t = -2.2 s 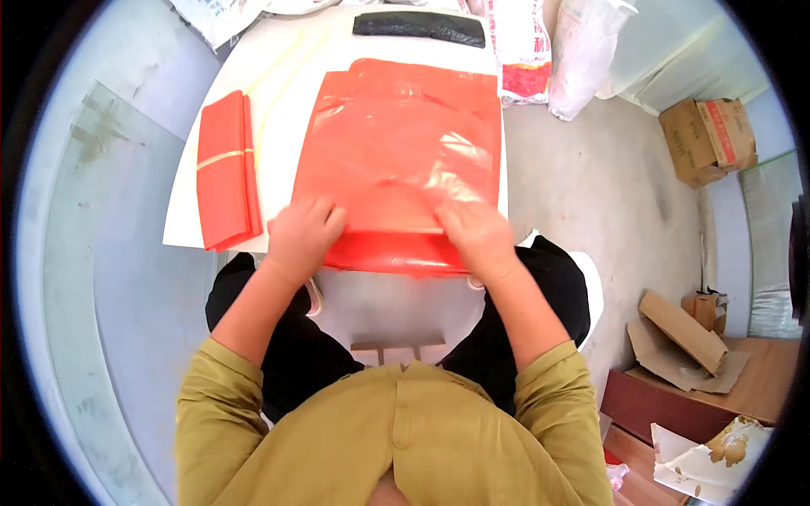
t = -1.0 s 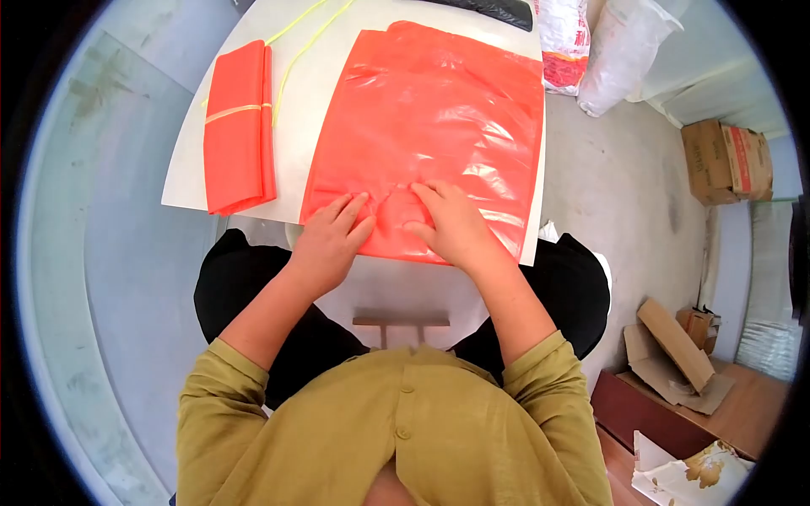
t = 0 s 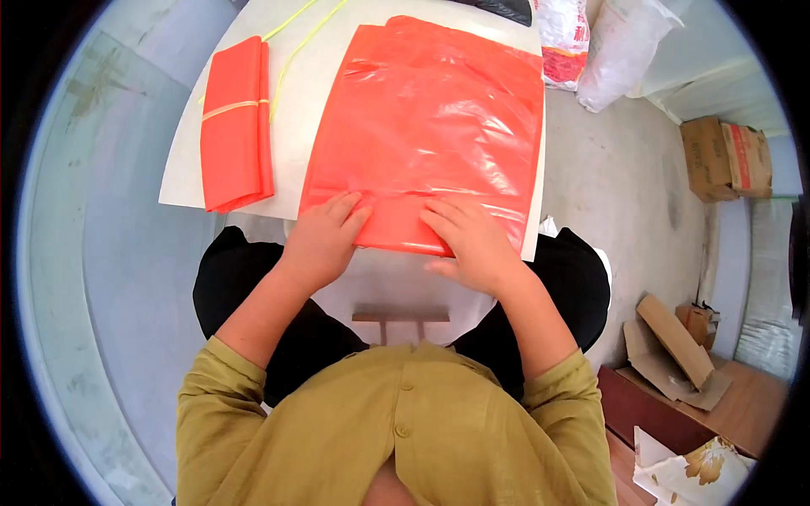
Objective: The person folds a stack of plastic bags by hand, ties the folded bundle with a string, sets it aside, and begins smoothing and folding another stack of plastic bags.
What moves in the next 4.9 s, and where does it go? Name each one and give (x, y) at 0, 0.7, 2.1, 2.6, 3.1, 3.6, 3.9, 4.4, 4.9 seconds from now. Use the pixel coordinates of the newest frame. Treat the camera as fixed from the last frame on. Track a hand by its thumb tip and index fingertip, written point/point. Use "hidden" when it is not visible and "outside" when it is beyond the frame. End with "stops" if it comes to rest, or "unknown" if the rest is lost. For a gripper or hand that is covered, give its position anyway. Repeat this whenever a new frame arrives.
folded stack of red plastic bags: (420, 177) (429, 164) (435, 147) (432, 147) (437, 143) (439, 132) (440, 130) (444, 118) (434, 143)
left hand: (345, 236)/(362, 209) (334, 160)/(333, 150) (384, 180)/(394, 136) (361, 177)/(390, 137) (350, 151)/(370, 145) (399, 149)/(422, 110) (392, 151)/(419, 120) (378, 135)/(393, 115) (381, 157)/(376, 125)
right hand: (440, 247)/(427, 211) (506, 180)/(511, 179) (446, 206)/(434, 158) (483, 200)/(469, 150) (506, 178)/(486, 162) (475, 163)/(466, 124) (479, 159)/(463, 125) (526, 135)/(518, 108) (536, 115)/(541, 100)

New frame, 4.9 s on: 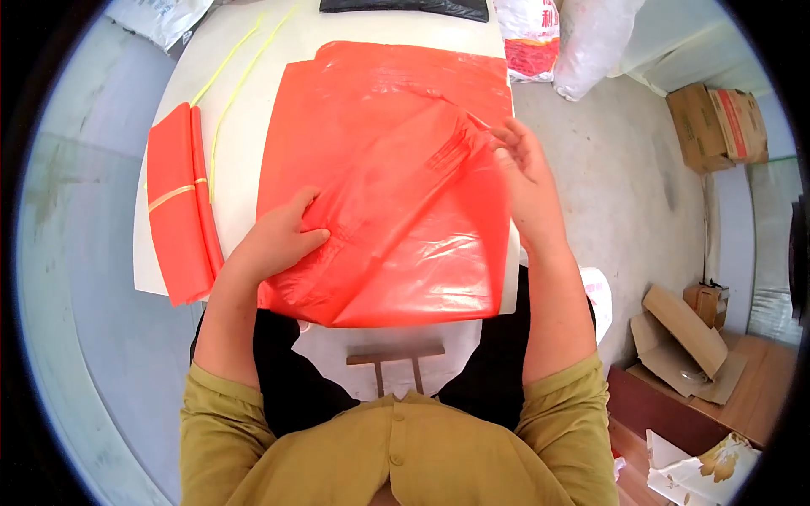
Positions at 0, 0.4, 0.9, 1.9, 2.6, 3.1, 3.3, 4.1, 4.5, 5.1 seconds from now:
left hand: (322, 234)/(314, 191) (315, 252)/(313, 201) (364, 249)/(381, 200) (370, 246)/(399, 212) (371, 237)/(401, 210) stops
right hand: (499, 148)/(505, 123) (441, 184)/(442, 147) (455, 158)/(473, 119) (471, 155)/(471, 137) (452, 171)/(465, 124) (462, 161)/(462, 150) (470, 154)/(474, 149) (454, 141)/(455, 126) (458, 155)/(459, 145) (462, 144)/(460, 136)

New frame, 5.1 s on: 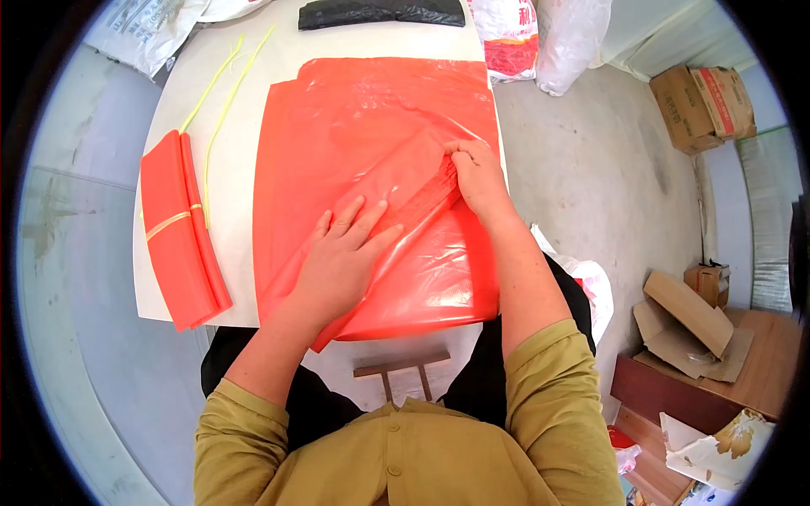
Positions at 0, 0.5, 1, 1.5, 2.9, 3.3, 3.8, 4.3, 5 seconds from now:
folded stack of red plastic bags: (380, 220) (382, 221) (382, 221) (377, 227) (357, 248) (361, 248) (364, 247) (350, 249) (360, 242)
left hand: (367, 254)/(393, 227) (367, 254)/(394, 226) (367, 255)/(395, 228) (361, 263)/(389, 238) (364, 264)/(382, 236) (367, 265)/(382, 237) (367, 264)/(384, 230) (356, 262)/(363, 240) (345, 283)/(347, 238)
right hand: (448, 152)/(446, 143) (428, 163)/(438, 151) (439, 158)/(450, 139) (449, 166)/(455, 153) (441, 166)/(456, 171) (443, 162)/(453, 172) (447, 157)/(454, 168) (434, 159)/(440, 132) (395, 260)/(364, 219)

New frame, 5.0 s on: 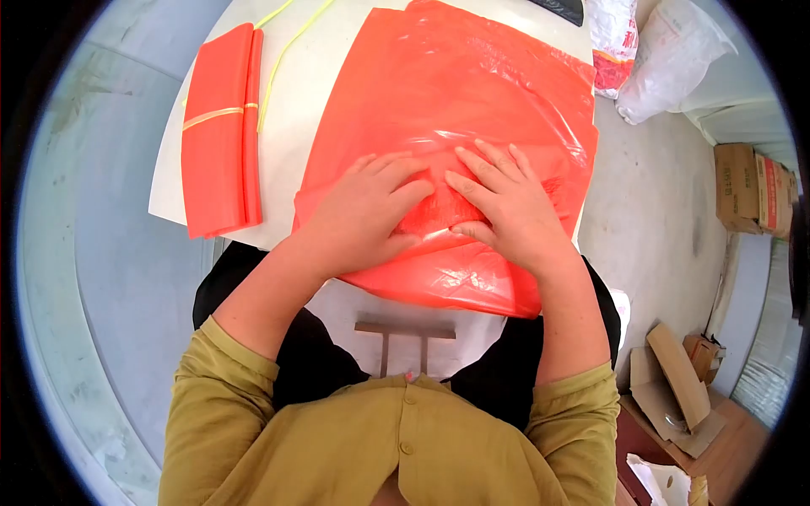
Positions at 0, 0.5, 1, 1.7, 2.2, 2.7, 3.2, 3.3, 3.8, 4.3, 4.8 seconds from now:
folded stack of red plastic bags: (438, 196) (453, 194) (453, 197) (441, 198) (444, 177) (450, 176) (445, 174) (446, 175) (447, 171) (454, 173) (448, 174)
yellow string: (281, 56) (281, 56) (281, 56) (281, 56) (281, 56) (281, 56) (281, 56) (281, 56) (298, 23) (347, 52) (395, 69)
left hand: (407, 234)/(428, 186) (407, 226)/(444, 190) (407, 226)/(446, 193) (420, 243)/(445, 199) (396, 197)/(416, 162) (423, 236)/(432, 172) (423, 236)/(433, 176) (421, 227)/(426, 171) (284, 130)/(271, 110) (342, 122)/(354, 113) (423, 178)/(430, 179)
right hand: (466, 227)/(450, 173) (456, 226)/(452, 163) (500, 201)/(516, 146) (480, 227)/(455, 196) (500, 189)/(507, 157) (474, 188)/(514, 134) (463, 193)/(505, 127) (457, 196)/(501, 132) (458, 200)/(470, 176) (471, 172)/(471, 157) (465, 184)/(458, 169)

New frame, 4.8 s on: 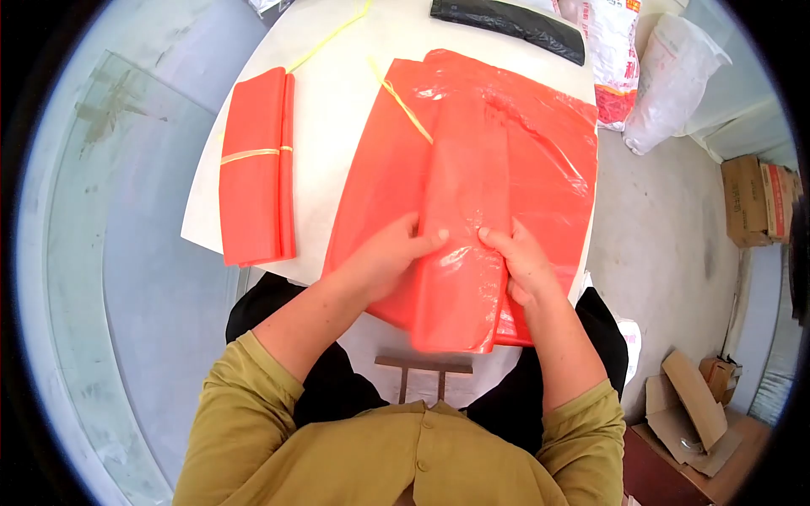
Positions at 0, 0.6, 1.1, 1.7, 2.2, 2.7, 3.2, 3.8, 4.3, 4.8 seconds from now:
folded stack of red plastic bags: (464, 218) (458, 223) (453, 220) (456, 218) (468, 229) (480, 234) stops
yellow string: (418, 126) (507, 235) (506, 229) (505, 225) (518, 228) (465, 217) (486, 229) (478, 222) (479, 231) (470, 222)
left hand: (443, 222)/(449, 222) (445, 244)/(424, 188) (401, 199)/(402, 187) (394, 190)/(395, 190) (421, 211)/(430, 215) (458, 239)/(473, 230) (467, 235)/(476, 217) (464, 218)/(457, 218) (466, 226)/(461, 230) (445, 218)/(437, 222)
right hand: (480, 227)/(474, 212) (537, 243)/(542, 248) (552, 242)/(561, 247) (559, 210)/(561, 235) (581, 196)/(558, 207) (468, 251)/(457, 227) (468, 234)/(464, 224) (490, 231)/(486, 218) (480, 237)/(481, 236) (498, 226)/(496, 216)

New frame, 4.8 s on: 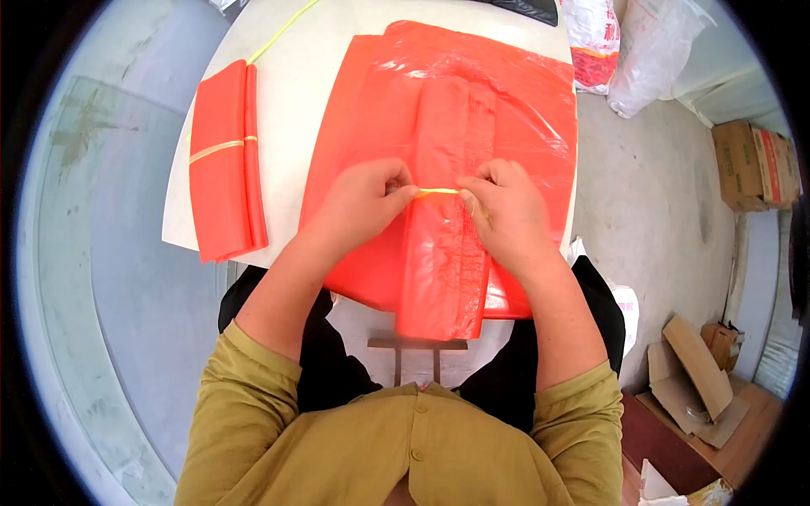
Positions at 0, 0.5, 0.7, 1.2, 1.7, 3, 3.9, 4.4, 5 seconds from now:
folded stack of red plastic bags: (448, 205) (445, 206) (444, 206) (448, 207) (448, 206) (448, 205) (449, 206) (401, 201) (420, 208)
yellow string: (438, 191) (435, 193) (430, 194) (429, 195) (433, 189) (438, 193) (438, 195) (406, 185) (421, 201)
left hand: (411, 189)/(403, 194) (407, 189)/(393, 190) (406, 190)/(394, 192) (399, 201)/(389, 207) (421, 181)/(433, 174) (425, 192)/(422, 196) (411, 209)/(411, 194) (375, 174)/(407, 193) (396, 190)/(395, 186)
right hand: (468, 192)/(464, 182) (468, 196)/(481, 205) (447, 199)/(462, 208) (437, 206)/(441, 205) (438, 200)/(445, 202) (448, 196)/(443, 187) (468, 214)/(493, 159) (459, 197)/(481, 149) (434, 209)/(473, 162)

